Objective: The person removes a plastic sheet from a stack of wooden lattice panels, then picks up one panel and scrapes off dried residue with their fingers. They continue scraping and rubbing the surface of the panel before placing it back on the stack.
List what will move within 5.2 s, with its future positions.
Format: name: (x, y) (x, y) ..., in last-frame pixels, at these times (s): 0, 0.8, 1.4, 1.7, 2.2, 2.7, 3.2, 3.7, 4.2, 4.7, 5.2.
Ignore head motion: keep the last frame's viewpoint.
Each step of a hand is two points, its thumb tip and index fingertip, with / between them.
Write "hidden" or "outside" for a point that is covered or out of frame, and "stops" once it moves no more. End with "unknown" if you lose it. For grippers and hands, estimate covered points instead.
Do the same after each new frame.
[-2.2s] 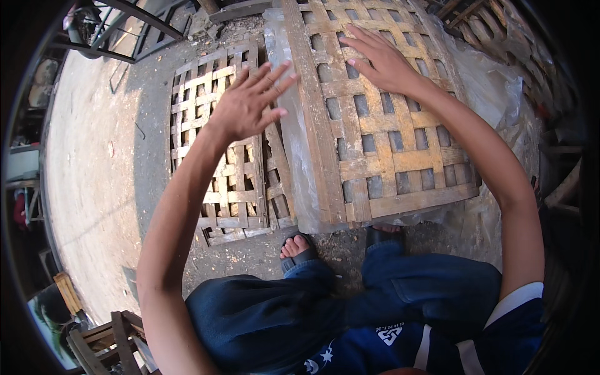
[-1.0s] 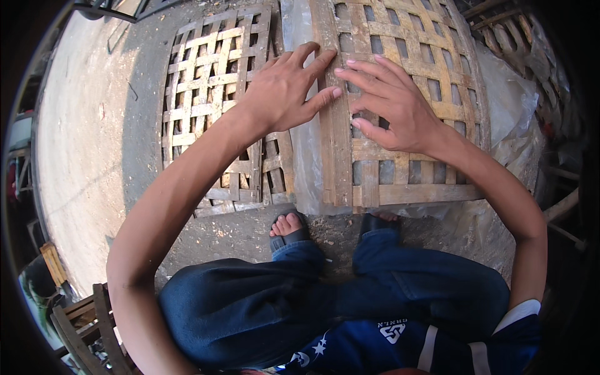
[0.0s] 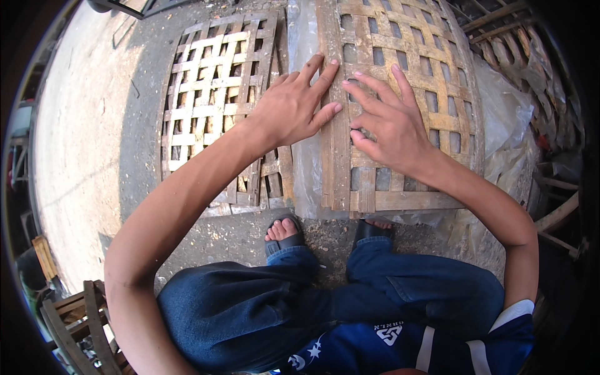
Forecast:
left hand: (338, 105)/(333, 61) (351, 77)/(335, 75) (211, 77)/(217, 68) (271, 71)/(272, 42) (360, 152)/(363, 88) (355, 151)/(355, 88) stops
right hand: (360, 131)/(364, 128) (362, 85)/(360, 78) (403, 65)/(400, 55) (396, 69)/(402, 41) (460, 59)/(470, 41) (463, 74)/(467, 55) (463, 73)/(470, 66) (470, 71)/(469, 67) (499, 49)/(501, 40) (464, 72)/(461, 53) (468, 70)/(469, 63)

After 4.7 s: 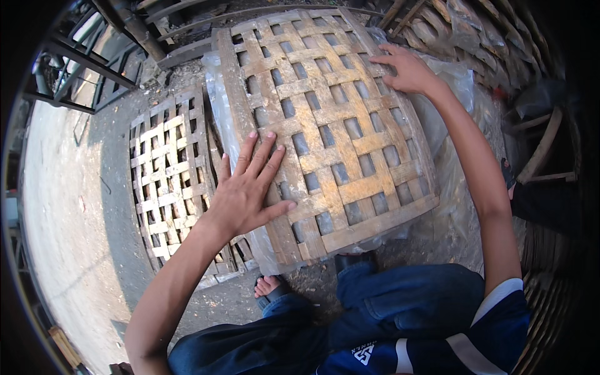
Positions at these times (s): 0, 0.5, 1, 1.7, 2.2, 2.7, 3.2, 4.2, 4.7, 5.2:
small pale flake of dried residue: hidden hidden hidden hidden hidden hidden hidden (249, 98) (249, 98) (245, 85)
right hand: (386, 76)/(377, 58) (388, 73)/(386, 65) (389, 46)/(389, 32) (358, 35)/(363, 32) (356, 0)/(359, 4) (248, 63)/(244, 46) (251, 76)/(249, 69) (293, 35)/(297, 30) (390, 39)/(392, 34) (242, 81)/(257, 85)

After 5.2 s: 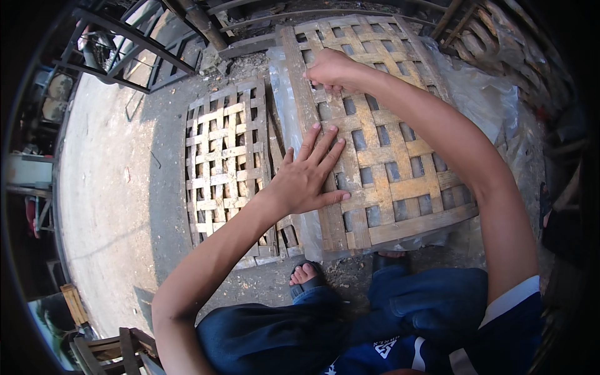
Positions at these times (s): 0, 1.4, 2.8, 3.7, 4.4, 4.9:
right hand: (307, 77)/(320, 83) (315, 84)/(318, 90) (426, 47)/(428, 48) (305, 93)/(315, 91) (341, 45)/(346, 45) (456, 62)/(458, 51)

